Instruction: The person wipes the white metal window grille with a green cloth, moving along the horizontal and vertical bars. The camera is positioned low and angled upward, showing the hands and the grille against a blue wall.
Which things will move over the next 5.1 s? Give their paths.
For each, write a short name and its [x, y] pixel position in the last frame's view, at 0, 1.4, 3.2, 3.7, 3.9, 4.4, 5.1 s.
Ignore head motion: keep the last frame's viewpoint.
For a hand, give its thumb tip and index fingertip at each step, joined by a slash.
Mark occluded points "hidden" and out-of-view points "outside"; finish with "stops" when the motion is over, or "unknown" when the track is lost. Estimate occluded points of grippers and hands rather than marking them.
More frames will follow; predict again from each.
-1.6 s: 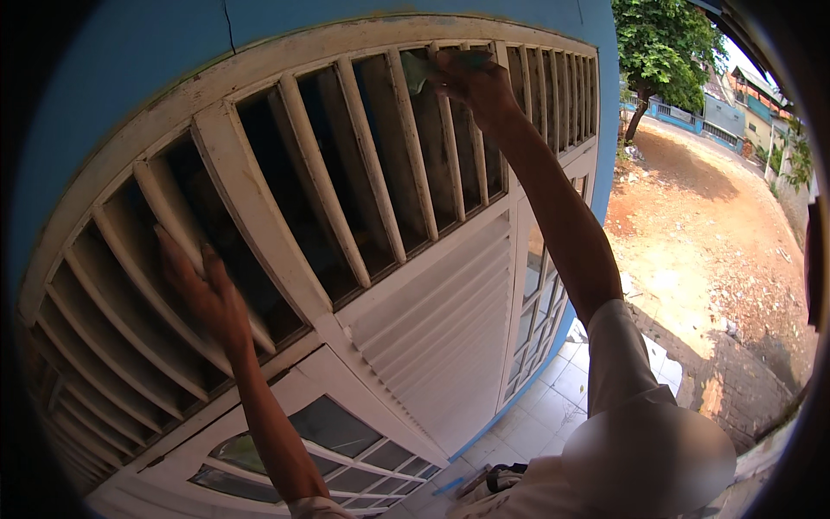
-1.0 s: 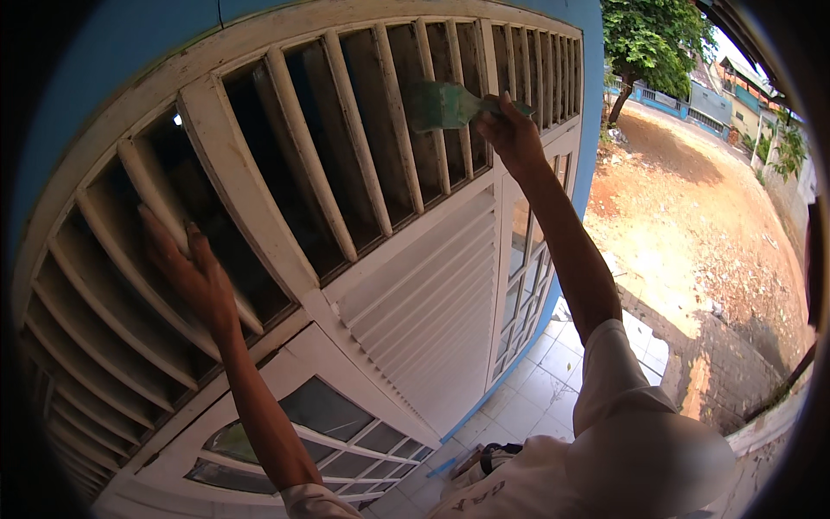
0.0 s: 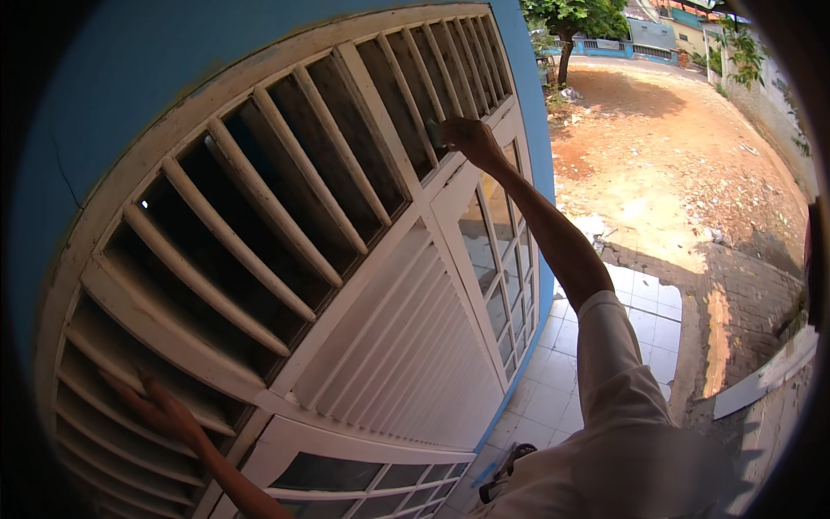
green paintbrush: [438, 134] [618, 223] [597, 376] [581, 376] [566, 384] [545, 288] [410, 57]
left hand: [138, 374]/[104, 372] [144, 370]/[111, 368] [564, 371]/[573, 377] [556, 376]/[560, 382] [543, 367]/[557, 379] [494, 362]/[489, 331] [467, 469]/[471, 459]
right hand: [449, 133]/[443, 129] [610, 203]/[614, 202] [607, 399]/[601, 411] [603, 392]/[599, 407] [591, 392]/[588, 404] [550, 281]/[548, 280] [415, 63]/[414, 53]

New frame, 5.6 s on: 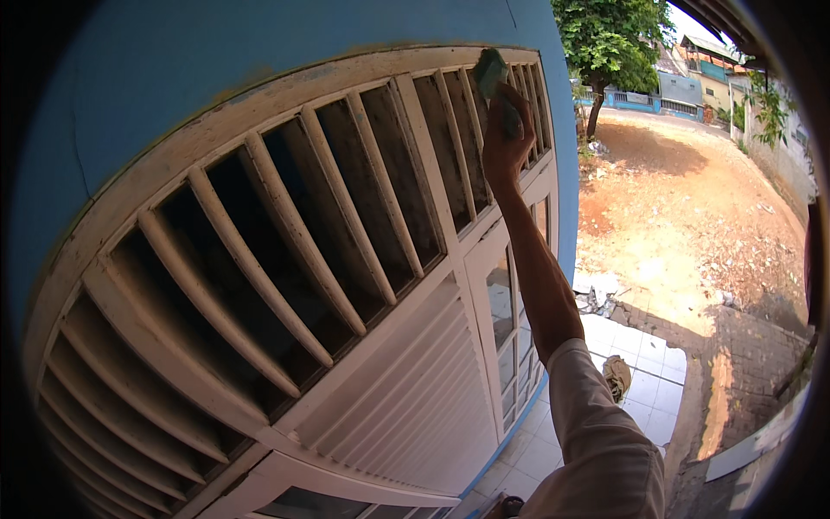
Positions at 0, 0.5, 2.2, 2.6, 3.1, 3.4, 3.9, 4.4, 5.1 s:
green paintbrush: [494, 84] [458, 104] [529, 96] [470, 101] [471, 115] [519, 94] [518, 87] [485, 96] [528, 88]
left hand: outside/[454, 515] outside/[450, 517] [257, 484]/[248, 459] [192, 396]/[177, 357] [179, 345]/[179, 314] [173, 344]/[173, 307] [173, 345]/[172, 309] [176, 347]/[176, 315] [173, 355]/[173, 318]
right hand: [489, 104]/[492, 89] [470, 121]/[466, 110] [537, 112]/[522, 103] [469, 97]/[461, 94] [490, 114]/[484, 109] [546, 122]/[526, 110] [543, 94]/[538, 92] [493, 96]/[481, 95] [547, 104]/[534, 97]

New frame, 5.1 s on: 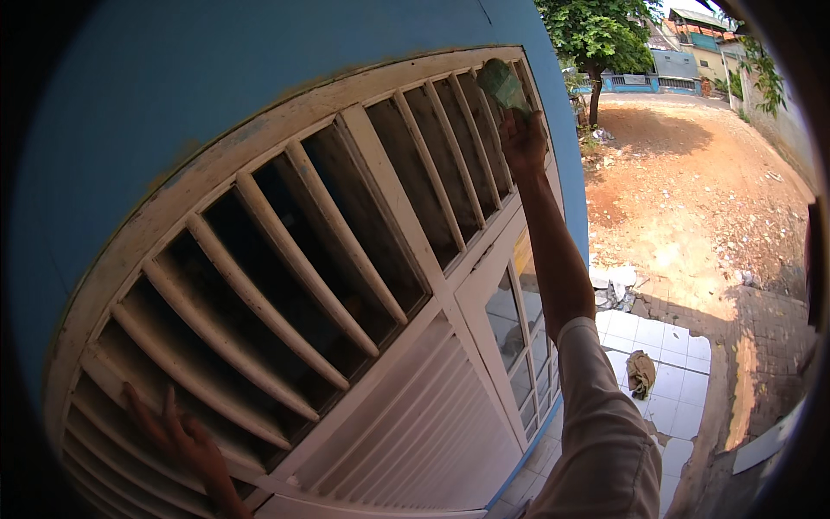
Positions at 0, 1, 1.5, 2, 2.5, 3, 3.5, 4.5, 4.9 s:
green paintbrush: [507, 93] [487, 107] [483, 111] [518, 98] [503, 95] [504, 98] [529, 85] [511, 172] [520, 155]
right hand: [530, 109]/[515, 103] [492, 100]/[486, 101] [485, 109]/[484, 102] [530, 98]/[530, 93] [497, 84]/[497, 87] [522, 106]/[518, 100] [537, 99]/[536, 89] [519, 162]/[516, 161] [553, 146]/[543, 148]

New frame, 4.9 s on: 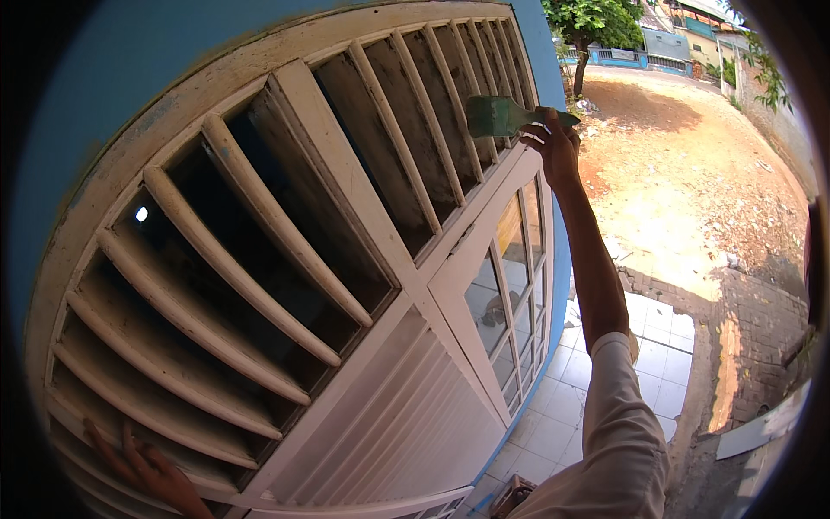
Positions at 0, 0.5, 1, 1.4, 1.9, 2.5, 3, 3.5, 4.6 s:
green paintbrush: [511, 118] [452, 87] [531, 134] [507, 108] [448, 272] [101, 413] [117, 468] [141, 416] hidden
left hand: [132, 450]/[115, 418] [131, 449]/[117, 418] [132, 448]/[118, 418] [130, 452]/[117, 423] [149, 437]/[131, 411] [230, 509]/[218, 498] outside outside outside
right hand: [551, 111]/[538, 112] [468, 66]/[463, 73] [570, 123]/[552, 122] [540, 113]/[531, 108] [491, 272]/[481, 256] [115, 422]/[99, 406] [145, 483]/[125, 478] [171, 424]/[148, 413] unknown

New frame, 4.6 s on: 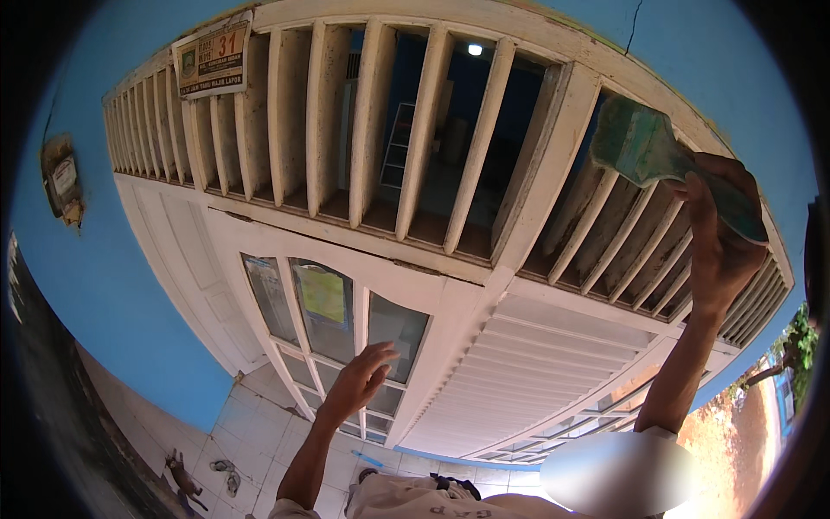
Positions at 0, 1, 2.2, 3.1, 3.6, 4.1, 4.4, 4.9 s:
green paintbrush: [661, 156] [532, 116] [491, 141] [459, 119] [462, 92] [465, 100] [402, 121] [411, 79]
left hand: [388, 370]/[393, 351] [434, 180]/[419, 163] [430, 184]/[413, 158] [442, 126]/[428, 136] [400, 162]/[402, 132] [296, 324]/[297, 306] [300, 350]/[301, 334] [304, 396]/[304, 386]
right hand: [687, 179]/[696, 158] [540, 130]/[539, 123] [490, 167]/[501, 140] [428, 147]/[418, 146] [456, 99]/[450, 102] [447, 117]/[439, 120] [397, 182]/[403, 177] [422, 111]/[422, 94]

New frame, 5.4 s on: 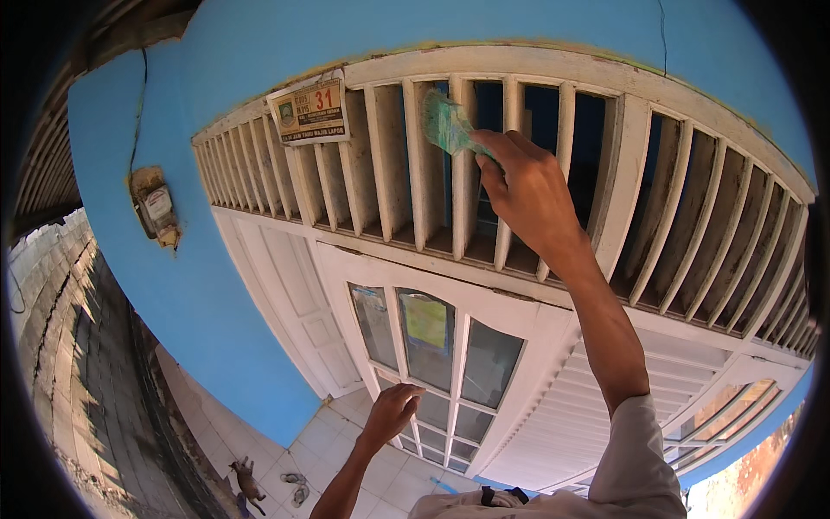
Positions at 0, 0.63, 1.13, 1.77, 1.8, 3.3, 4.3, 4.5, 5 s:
green paintbrush: [458, 132] [403, 138] [371, 172] [352, 172] [357, 163] [282, 248] [284, 73] [322, 80] [347, 68]
left hand: [417, 400]/[421, 391] [416, 398]/[420, 390] [419, 413]/[422, 405] [404, 430]/[408, 423] [405, 429]/[409, 421] [287, 269]/[319, 252] [273, 95]/[264, 92] [304, 92]/[301, 83] [319, 89]/[321, 75]
right hand: [491, 159]/[479, 138] [430, 170]/[422, 149] [404, 199]/[397, 180] [386, 215]/[368, 185] [388, 206]/[371, 175] [318, 265]/[325, 247] [509, 196]/[499, 165] [513, 195]/[502, 163] [500, 196]/[496, 169]

